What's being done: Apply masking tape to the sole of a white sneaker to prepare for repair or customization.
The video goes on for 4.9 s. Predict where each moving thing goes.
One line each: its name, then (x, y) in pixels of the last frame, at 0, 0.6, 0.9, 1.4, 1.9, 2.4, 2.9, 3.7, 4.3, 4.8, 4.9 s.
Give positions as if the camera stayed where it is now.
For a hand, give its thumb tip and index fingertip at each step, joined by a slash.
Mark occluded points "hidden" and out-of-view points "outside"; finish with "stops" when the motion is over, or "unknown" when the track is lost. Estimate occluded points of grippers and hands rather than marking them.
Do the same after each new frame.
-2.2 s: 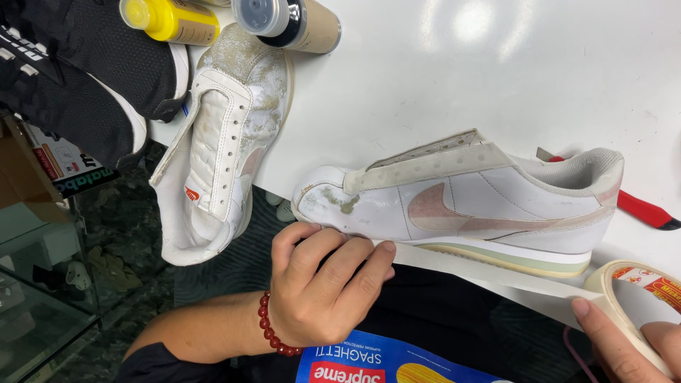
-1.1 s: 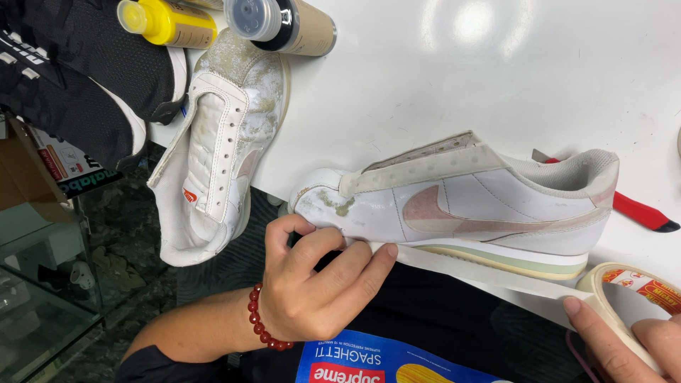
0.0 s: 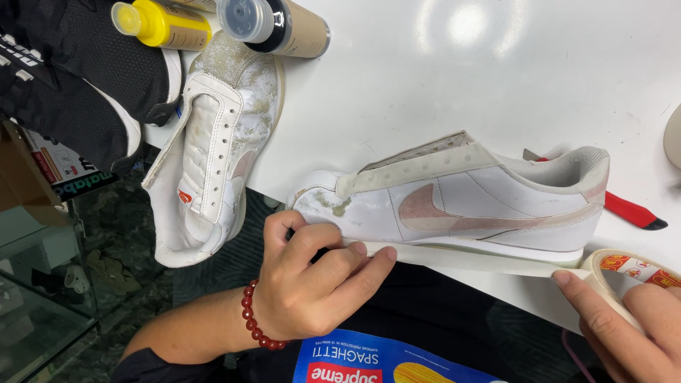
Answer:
masking tape roll with red and yellow core: (633, 289) (634, 290) (634, 291) (620, 280) (630, 284) (639, 290) (673, 323) (650, 292) (643, 297) stops
left hand: (368, 265)/(390, 254) (365, 265)/(390, 251) (371, 264)/(391, 251) (380, 257)/(396, 247) (385, 267)/(399, 254) (379, 263)/(400, 246) (382, 265)/(399, 252) (382, 263)/(399, 249) (386, 258)/(394, 242) (396, 261)/(408, 247) (395, 260)/(410, 246)
right hand: (589, 317)/(562, 277) (592, 313)/(561, 274) (591, 310)/(560, 273) (574, 298)/(553, 263) (586, 308)/(560, 270) (583, 315)/(558, 273) (603, 313)/(578, 272) (601, 311)/(566, 274) (599, 324)/(559, 283) (589, 325)/(556, 280) (593, 331)/(563, 286)

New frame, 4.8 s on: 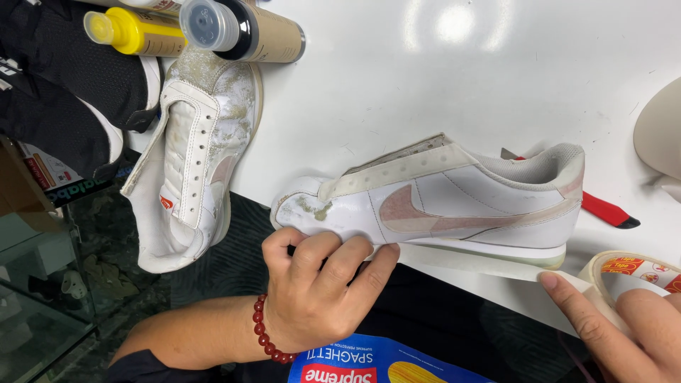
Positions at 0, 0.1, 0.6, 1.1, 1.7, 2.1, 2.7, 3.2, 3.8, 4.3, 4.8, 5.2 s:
masking tape roll with red and yellow core: (633, 288) (631, 289) (634, 285) (637, 272) (631, 274) (629, 278) (643, 279) (636, 273) (632, 275) (650, 283) (661, 281) (679, 292)
left hand: (383, 261)/(393, 247) (382, 260)/(395, 246) (380, 267)/(391, 254) (372, 266)/(395, 254) (378, 266)/(394, 250) (379, 265)/(403, 240) (385, 271)/(398, 252) (385, 265)/(400, 246) (392, 265)/(408, 240) (392, 267)/(412, 254) (391, 268)/(406, 249) (392, 269)/(405, 257)
right hand: (581, 321)/(546, 276) (586, 326)/(554, 282) (597, 313)/(560, 277) (592, 297)/(557, 257) (580, 299)/(544, 261) (582, 308)/(542, 265) (598, 313)/(559, 263) (600, 319)/(544, 256) (590, 320)/(534, 261) (584, 334)/(557, 269) (621, 318)/(567, 265) (619, 320)/(576, 280)

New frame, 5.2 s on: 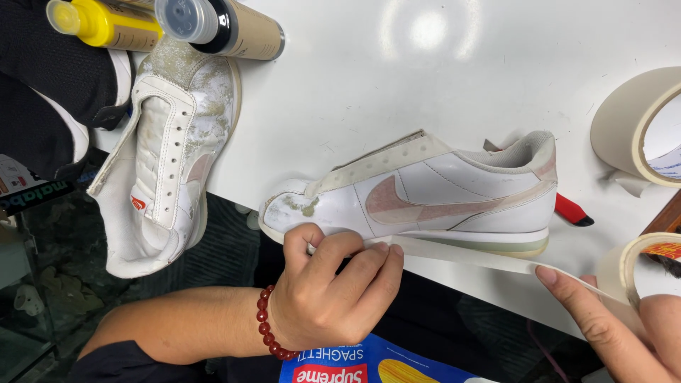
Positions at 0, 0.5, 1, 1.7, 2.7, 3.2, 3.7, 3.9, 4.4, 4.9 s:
masking tape roll with red and yellow core: (649, 277) (631, 256) (618, 258) (617, 266) (593, 253) (583, 243) (585, 263) (586, 266) (592, 270) (584, 260)
left hand: (379, 261)/(393, 248) (384, 261)/(396, 238) (386, 258)/(401, 243) (392, 257)/(407, 235) (394, 254)/(425, 234) (410, 261)/(429, 237) (427, 249)/(433, 235) (432, 249)/(441, 232) (436, 245)/(443, 228) (436, 249)/(435, 235)
right hand: (595, 306)/(555, 268) (591, 290)/(538, 245) (573, 298)/(519, 241) (583, 308)/(522, 258) (584, 290)/(526, 242) (558, 271)/(520, 225) (573, 301)/(527, 253) (581, 308)/(532, 257) (599, 318)/(538, 263) (577, 305)/(538, 260)

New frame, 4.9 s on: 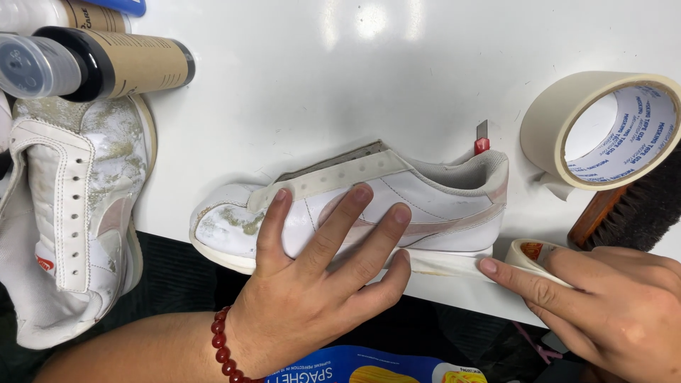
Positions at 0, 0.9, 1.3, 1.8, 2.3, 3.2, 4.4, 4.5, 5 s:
white sneaker with pink swoosh: (359, 213) (354, 212) (357, 209) (353, 215) (356, 206) (375, 213) (384, 194) (380, 188) (390, 182)
masking tape roll with red and yellow core: (535, 256) (540, 249) (536, 243) (527, 236) (520, 234) (528, 245) (462, 319) (462, 318) (451, 305)
left hand: (396, 272)/(393, 260) (397, 277)/(396, 256) (396, 279)/(405, 253) (418, 277)/(447, 240) (416, 267)/(419, 252) (353, 268)/(347, 256) (350, 226)/(351, 223) (348, 215)/(345, 212) (356, 189)/(262, 92)
right hand: (531, 298)/(494, 260) (524, 305)/(490, 257) (521, 281)/(486, 249) (514, 268)/(478, 242) (508, 271)/(479, 243) (510, 292)/(483, 254) (435, 323)/(426, 304) (433, 323)/(426, 305) (427, 314)/(420, 290)

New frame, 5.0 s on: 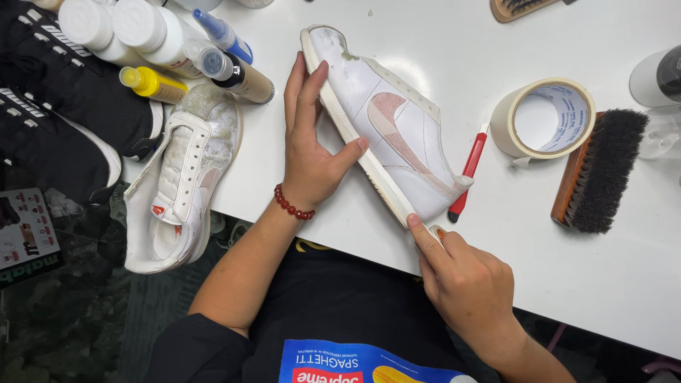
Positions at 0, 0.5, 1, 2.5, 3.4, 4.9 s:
white sneaker with pink swoosh: (385, 128) (389, 128) (392, 128) (388, 119) (386, 125) (391, 181)
masking tape roll with red and yellow core: (437, 233) (439, 236) (435, 234) (460, 234) (473, 246) (461, 331)
left hand: (367, 139)/(319, 69) (368, 158)/(334, 79) (351, 146)/(340, 85) (412, 221)/(399, 195) (419, 230)/(410, 207) (418, 287)/(381, 284)
right hand: (422, 250)/(411, 215) (422, 249)/(413, 216) (421, 250)/(413, 216) (432, 252)/(427, 217) (440, 258)/(433, 223) (438, 334)/(409, 303)

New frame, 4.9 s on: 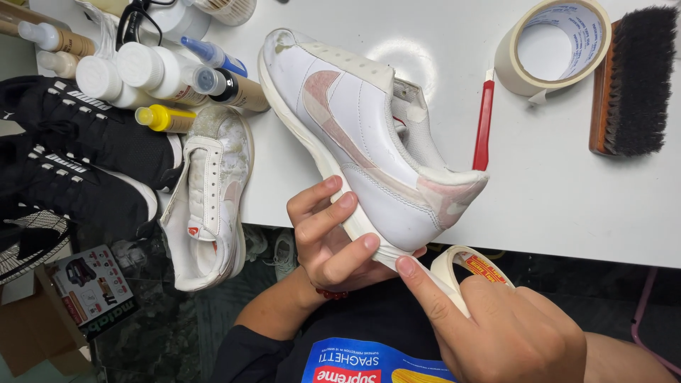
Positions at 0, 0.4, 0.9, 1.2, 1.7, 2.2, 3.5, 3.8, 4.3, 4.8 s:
white sneaker with pink swoosh: (367, 144) (359, 149) (359, 155) (356, 149) (349, 172) (321, 180) (312, 190) (298, 180) (301, 190) (309, 190)
masking tape roll with red and yellow core: (470, 277) (447, 283) (425, 271) (415, 281) (399, 281) (375, 275) (375, 308) (400, 315) (403, 302) (382, 290)
left hand: (423, 247)/(372, 239) (415, 249)/(357, 248) (407, 252)/(349, 245) (405, 252)/(340, 248) (381, 285)/(306, 260) (343, 276)/(276, 252) (343, 284)/(250, 255) (351, 279)/(251, 256) (339, 274)/(239, 261) (329, 272)/(236, 265)
right hand: (451, 287)/(410, 258) (427, 297)/(392, 263) (404, 299)/(372, 259) (406, 305)/(377, 264) (388, 310)/(350, 277) (379, 307)/(326, 274) (365, 320)/(307, 286) (388, 333)/(325, 296) (391, 317)/(332, 285) (382, 318)/(331, 282)

